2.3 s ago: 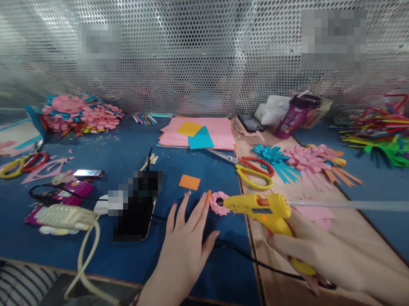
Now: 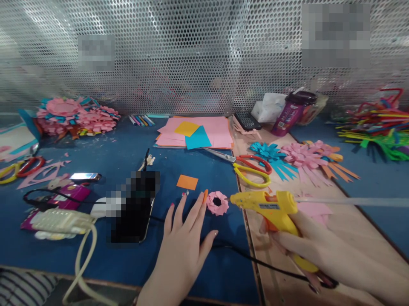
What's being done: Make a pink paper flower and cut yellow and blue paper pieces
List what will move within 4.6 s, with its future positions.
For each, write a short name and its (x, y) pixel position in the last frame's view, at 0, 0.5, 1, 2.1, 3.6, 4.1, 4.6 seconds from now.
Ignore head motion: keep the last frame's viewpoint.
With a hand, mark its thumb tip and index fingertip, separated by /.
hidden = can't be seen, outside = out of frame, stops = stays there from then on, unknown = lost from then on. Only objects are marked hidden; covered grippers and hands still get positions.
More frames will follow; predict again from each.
yellow hot glue gun: (275, 209) (275, 210) (276, 211) (279, 206) (283, 222) (281, 213) hidden
orange paper circle: (205, 196) (205, 197) (206, 196) (205, 196) (202, 194) (201, 193) (156, 191)
left hand: (210, 228)/(208, 200) (209, 229)/(209, 201) (209, 229)/(209, 201) (208, 228)/(208, 201) (208, 229)/(205, 199) (208, 228)/(205, 197) (192, 221)/(166, 193)

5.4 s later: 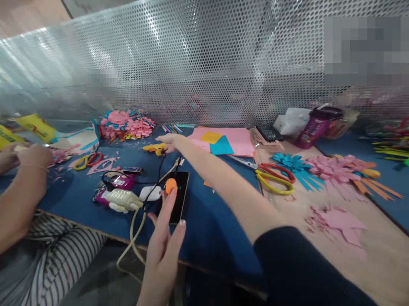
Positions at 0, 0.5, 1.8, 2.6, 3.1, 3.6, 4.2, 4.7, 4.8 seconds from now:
yellow hot glue gun: (157, 149) (103, 130) stops
orange paper circle: (171, 186) (231, 192) (247, 194) (247, 201) (245, 202) stops
left hand: (180, 219)/(173, 192) (254, 272)/(236, 203) (246, 218)/(231, 179) (247, 212)/(236, 176) (246, 212)/(235, 177) (246, 212)/(240, 182) (245, 212)/(242, 186) stops
right hand: (152, 137)/(153, 145) (234, 185)/(230, 188) (246, 187)/(247, 189) (245, 197)/(241, 196) (242, 198)/(240, 197) (254, 183)/(247, 184) (263, 215)/(248, 206) stops

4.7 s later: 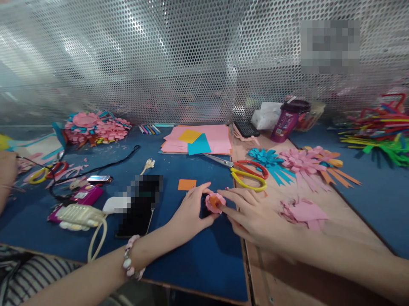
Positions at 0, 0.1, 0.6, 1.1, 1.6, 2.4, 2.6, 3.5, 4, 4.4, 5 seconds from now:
pink paper flower: (215, 202) (215, 203) (215, 202) (216, 203) (240, 198) (246, 206) (246, 207) (247, 219) (241, 207) stops
orange paper circle: (214, 201) (214, 202) (215, 202) (216, 202) (238, 197) (247, 205) (247, 207) (244, 219) (240, 207) stops
left hand: (216, 213)/(212, 188) (216, 213)/(212, 187) (218, 213)/(212, 185) (218, 213)/(211, 185) (231, 191)/(250, 200) (247, 209)/(244, 209) (245, 209)/(242, 208) (241, 207)/(243, 197) (234, 197)/(233, 194) (236, 197)/(235, 193) (244, 214)/(236, 193)
right hand: (232, 215)/(219, 207) (232, 217)/(217, 205) (232, 224)/(218, 211) (242, 219)/(225, 201) (250, 200)/(244, 203) (256, 204)/(254, 209) (256, 204)/(253, 210) (269, 220)/(254, 218) (253, 210)/(243, 204) (252, 207)/(246, 210) (253, 212)/(250, 218)

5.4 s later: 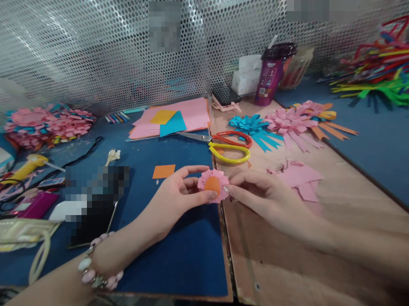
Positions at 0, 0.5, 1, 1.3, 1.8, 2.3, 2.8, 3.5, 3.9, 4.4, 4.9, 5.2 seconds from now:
orange paper circle: (212, 186) (211, 188) (211, 188) (211, 189) (211, 188) (210, 190) (210, 191) (210, 192) (214, 189) (215, 188) (215, 190) (220, 200)
left hand: (217, 192)/(209, 168) (219, 195)/(213, 170) (220, 195)/(214, 173) (216, 191)/(213, 170) (217, 190)/(214, 171) (216, 189)/(215, 172) (216, 187)/(215, 172) (217, 188)/(217, 173) (209, 176)/(215, 176) (209, 178)/(214, 173) (213, 189)/(212, 173) (216, 200)/(219, 184)
right hand: (227, 187)/(227, 197) (226, 189)/(226, 199) (225, 190)/(224, 199) (226, 190)/(225, 198) (225, 191)/(226, 200) (225, 192)/(224, 202) (225, 193)/(225, 202) (226, 195)/(224, 203) (229, 186)/(226, 195) (230, 185)/(226, 193) (233, 179)/(228, 190) (228, 199)/(221, 183)

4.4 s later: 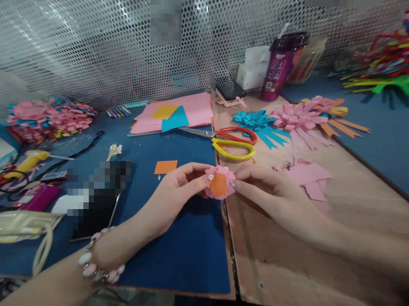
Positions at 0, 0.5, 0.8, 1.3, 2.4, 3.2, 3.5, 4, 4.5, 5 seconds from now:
pink paper flower: (219, 182) (220, 182) (222, 187) (218, 187) (226, 197) (228, 196) (230, 197) (228, 195) stops
orange paper circle: (219, 184) (219, 187) (224, 197) hidden hidden hidden hidden (227, 206) stops
left hand: (213, 174)/(217, 169) (217, 186)/(216, 170) (219, 197)/(223, 180) (210, 198)/(220, 173) (218, 205)/(221, 172) (220, 205)/(222, 169) (221, 204)/(222, 168) (220, 203)/(223, 169) (221, 206)/(224, 169) (222, 206)/(222, 164)
right hand: (234, 182)/(230, 190) (238, 176)/(232, 187) (233, 196)/(226, 179) (233, 201)/(227, 183) (236, 204)/(232, 202) (235, 205)/(234, 204) (234, 204)/(234, 203) (233, 203)/(231, 201) (230, 200)/(231, 202) (230, 201)/(228, 200)

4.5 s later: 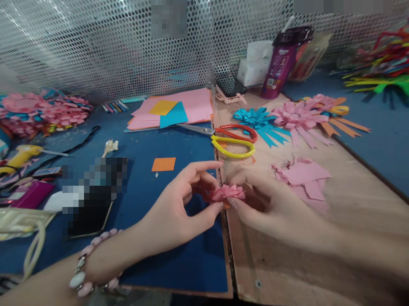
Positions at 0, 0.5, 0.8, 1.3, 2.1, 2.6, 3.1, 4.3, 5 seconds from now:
pink paper flower: (228, 193) (228, 192) (228, 188) (231, 186) (231, 184) (233, 177) (233, 176) (234, 177) (231, 179)
orange paper circle: (226, 204) (226, 203) (225, 198) (227, 194) (228, 192) (227, 188) stops
left hand: (219, 205)/(224, 167) (221, 205)/(222, 162) (214, 199)/(225, 179) (215, 201)/(224, 201) (212, 200)/(227, 201) (212, 192)/(218, 189) (214, 194)/(221, 183) (216, 196)/(222, 186) (216, 193)/(217, 190)
right hand: (229, 199)/(231, 201) (229, 200)/(227, 199) (230, 194)/(231, 192) (230, 193)/(234, 194) (232, 191)/(233, 191) (232, 183)/(230, 182) (233, 183)/(229, 180) (233, 181)/(231, 182) (234, 183)/(232, 186)

